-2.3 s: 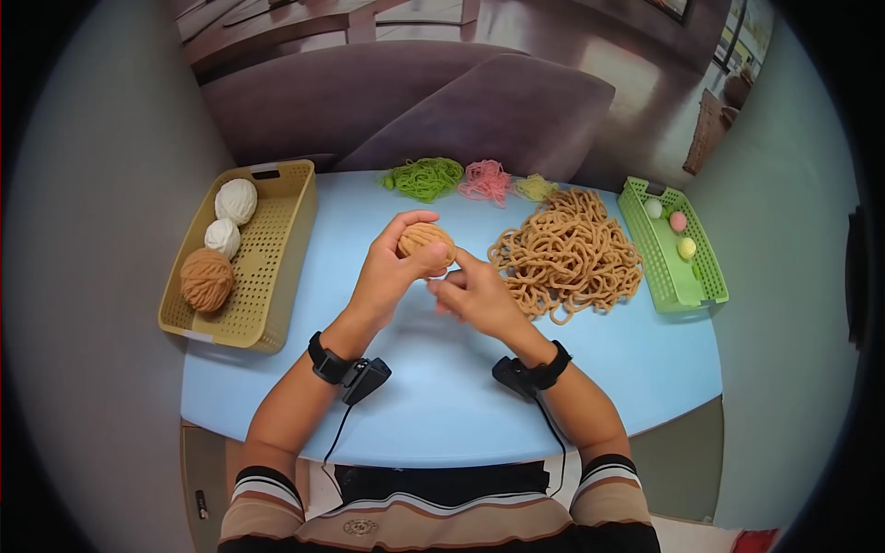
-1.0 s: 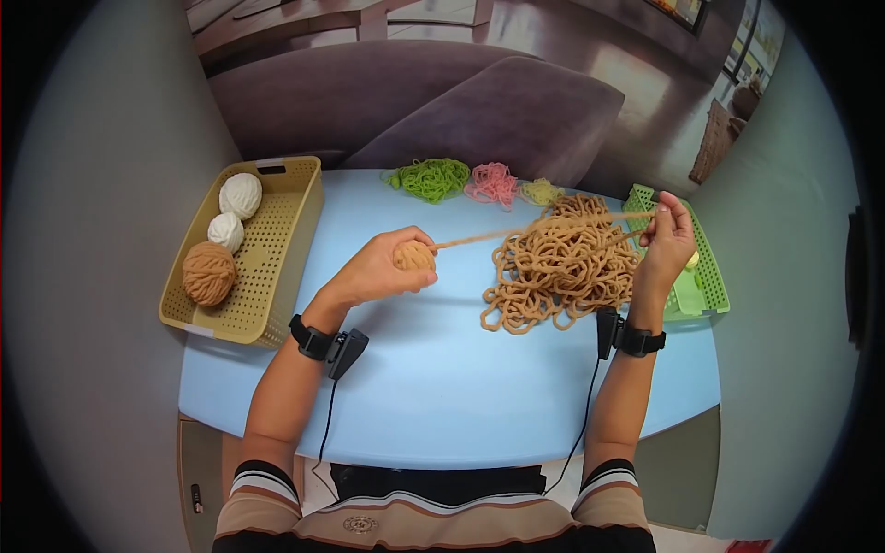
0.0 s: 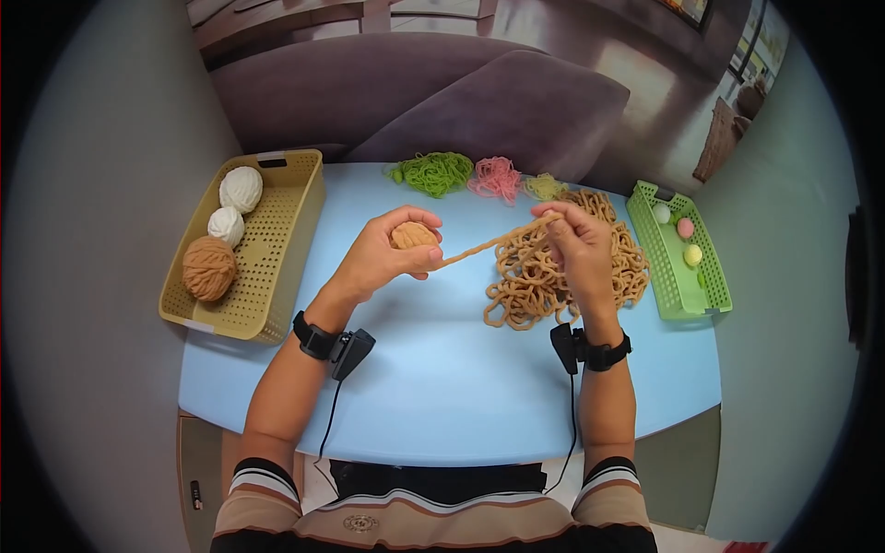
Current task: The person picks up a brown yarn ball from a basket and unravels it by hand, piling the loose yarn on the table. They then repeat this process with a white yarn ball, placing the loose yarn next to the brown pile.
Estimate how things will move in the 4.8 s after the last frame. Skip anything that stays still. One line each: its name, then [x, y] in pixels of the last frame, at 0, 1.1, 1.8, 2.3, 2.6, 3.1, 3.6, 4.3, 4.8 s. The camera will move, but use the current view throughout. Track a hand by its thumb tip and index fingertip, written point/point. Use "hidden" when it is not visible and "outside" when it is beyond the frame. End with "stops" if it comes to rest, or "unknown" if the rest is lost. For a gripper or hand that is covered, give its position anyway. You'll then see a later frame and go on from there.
small tan-brown yarn ball: [413, 241] [433, 266] [417, 240] [414, 243] [404, 238] [422, 244] [414, 243] [390, 227] [423, 244]
left hand: [442, 251]/[439, 229] [443, 271]/[453, 250] [429, 239]/[430, 216] [427, 238]/[431, 231] [411, 223]/[415, 219] [427, 230]/[439, 222] [436, 248]/[437, 236] [406, 222]/[407, 210] [448, 251]/[445, 233]
right hand: [548, 216]/[533, 214] [456, 293]/[453, 227] [512, 234]/[507, 236] [584, 205]/[575, 205] [607, 201]/[600, 196] [487, 273]/[491, 215] [529, 218]/[519, 230] [582, 209]/[578, 206] [448, 282]/[447, 262]

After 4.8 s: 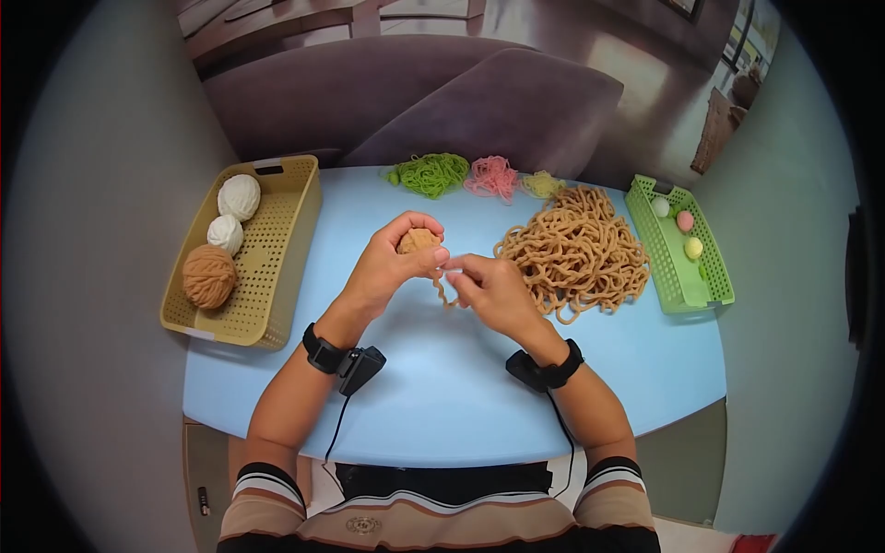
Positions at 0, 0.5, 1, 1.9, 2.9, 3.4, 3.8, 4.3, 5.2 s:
small tan-brown yarn ball: [419, 246] [429, 254] [428, 254] [432, 256] [427, 281] [395, 232] [430, 257] [417, 266] [398, 239]
left hand: [445, 252]/[441, 234] [455, 261]/[450, 245] [445, 272]/[449, 242] [456, 253]/[452, 254] [442, 283]/[448, 273] [409, 227]/[413, 216] [451, 265]/[458, 241] [430, 269]/[432, 256] [413, 229]/[417, 216]
right hand: [446, 284]/[444, 263] [451, 273]/[459, 277] [554, 210]/[554, 229] [470, 264]/[473, 214] [604, 186]/[585, 192] [626, 190]/[619, 181] [445, 284]/[445, 241] [551, 200]/[538, 211] [524, 257]/[522, 231]

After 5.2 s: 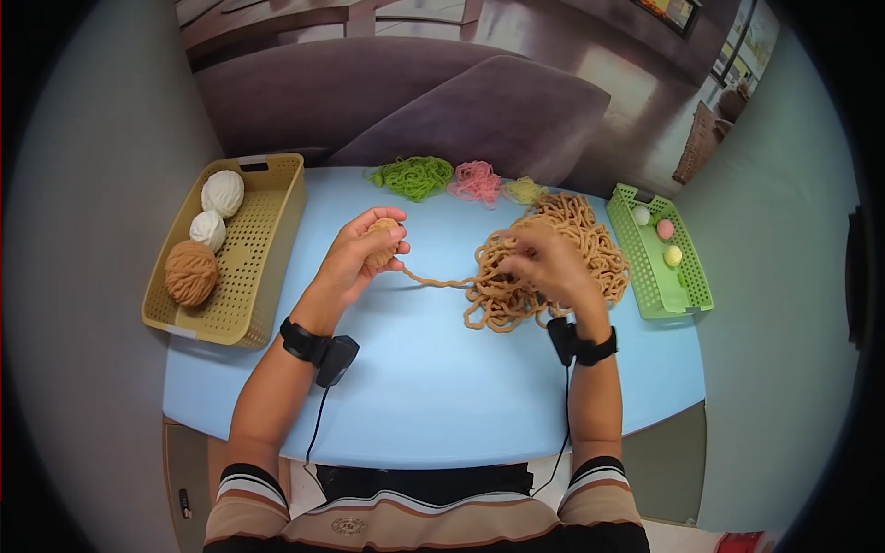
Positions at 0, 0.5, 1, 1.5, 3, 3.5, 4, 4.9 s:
small tan-brown yarn ball: [383, 241] [448, 248] [481, 248] [428, 234] [404, 244] [415, 252] [405, 237] [418, 253]
pile of loose brown yarn: [549, 263] [573, 249] [584, 237] stops
left hand: [399, 231]/[402, 218] [469, 240]/[473, 230] [502, 234]/[505, 226] [445, 231]/[444, 218] [413, 223]/[419, 221] [438, 249]/[440, 239] [419, 228]/[420, 222] [430, 233]/[437, 240]
right hand: [507, 262]/[505, 236] [540, 274]/[535, 260] [537, 235]/[532, 212] [459, 244]/[456, 245] [605, 192]/[609, 178] [471, 230]/[464, 239] [671, 193]/[665, 183] [539, 198]/[527, 207]

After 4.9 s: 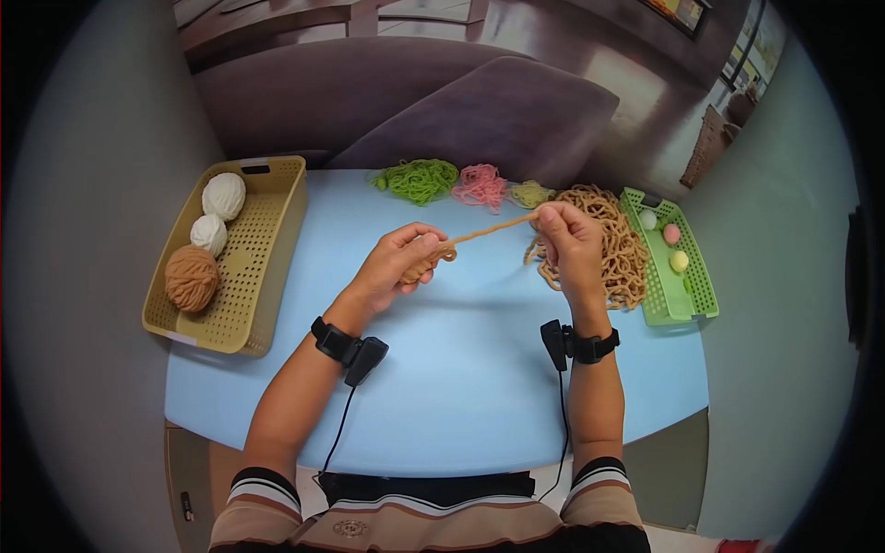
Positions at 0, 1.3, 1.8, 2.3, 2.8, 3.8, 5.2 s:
small tan-brown yarn ball: [422, 261] [425, 260] [434, 285] [403, 231] [407, 242] [428, 263] [387, 246]
left hand: [435, 241]/[441, 248] [437, 244]/[443, 244] [450, 282]/[449, 282] [416, 225]/[419, 217] [423, 242]/[421, 222] [445, 266]/[454, 259] [407, 228]/[403, 226]
right hand: [547, 207]/[534, 216] [467, 254]/[467, 219] [528, 215]/[513, 229] [616, 195]/[602, 203] [641, 203]/[631, 199] [592, 194]/[579, 196] [596, 207]/[607, 185]

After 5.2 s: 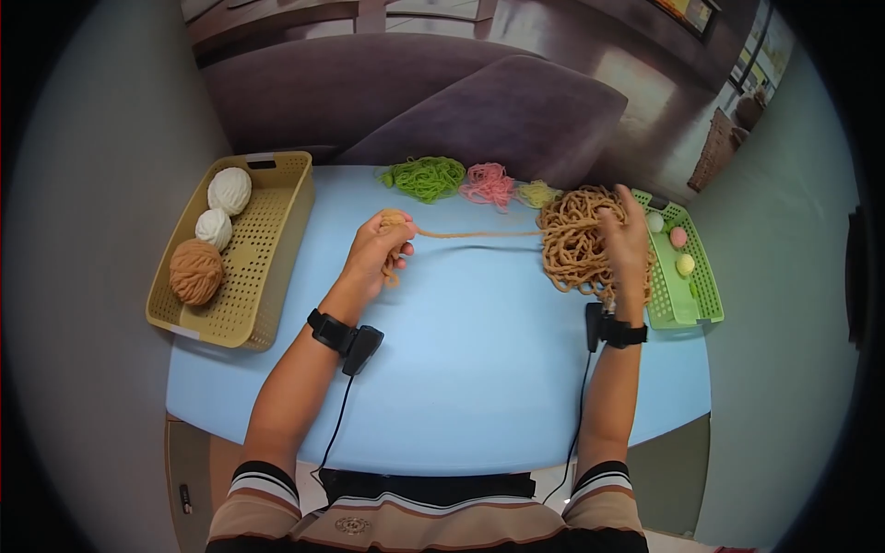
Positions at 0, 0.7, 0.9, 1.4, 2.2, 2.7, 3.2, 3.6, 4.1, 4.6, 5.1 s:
small tan-brown yarn ball: [393, 243] [391, 233] [377, 226] [420, 243] [399, 239] [424, 252] [396, 248] [412, 254] [412, 261] [400, 249] [415, 256]
left hand: [413, 226]/[409, 223] [407, 224]/[404, 221] [388, 214]/[388, 212] [433, 240]/[438, 236] [411, 220]/[409, 215] [448, 243]/[449, 232] [409, 220]/[407, 215] [429, 232]/[426, 233] [427, 233]/[428, 233] [402, 215]/[407, 212] [432, 241]/[434, 220]
right hand: [603, 208]/[614, 186] [548, 214]/[535, 218] [610, 196]/[600, 196] [515, 234]/[522, 192] [653, 199]/[647, 189] [449, 276]/[447, 237] [655, 202]/[644, 199] [573, 210]/[585, 180] [563, 215]/[554, 223] [584, 202]/[572, 211] [559, 218]/[571, 183]

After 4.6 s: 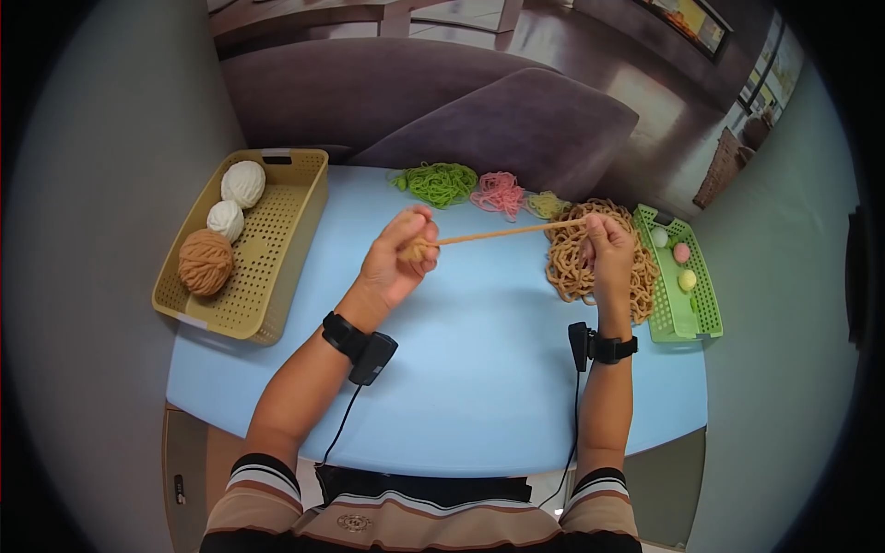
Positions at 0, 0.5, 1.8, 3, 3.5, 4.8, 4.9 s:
small tan-brown yarn ball: [415, 250] [428, 258] [426, 266] [433, 268] [411, 242] [435, 275] [431, 259]
left hand: [419, 217]/[423, 215] [446, 244]/[448, 225] [451, 246]/[450, 242] [456, 242]/[446, 242] [426, 226]/[421, 221] [456, 247]/[455, 242] [451, 241]/[445, 234]
right hand: [593, 214]/[581, 222] [569, 228]/[582, 195] [618, 233]/[625, 219] [561, 239]/[548, 245] [586, 230]/[572, 231] [498, 269]/[496, 273] [505, 261]/[503, 264]

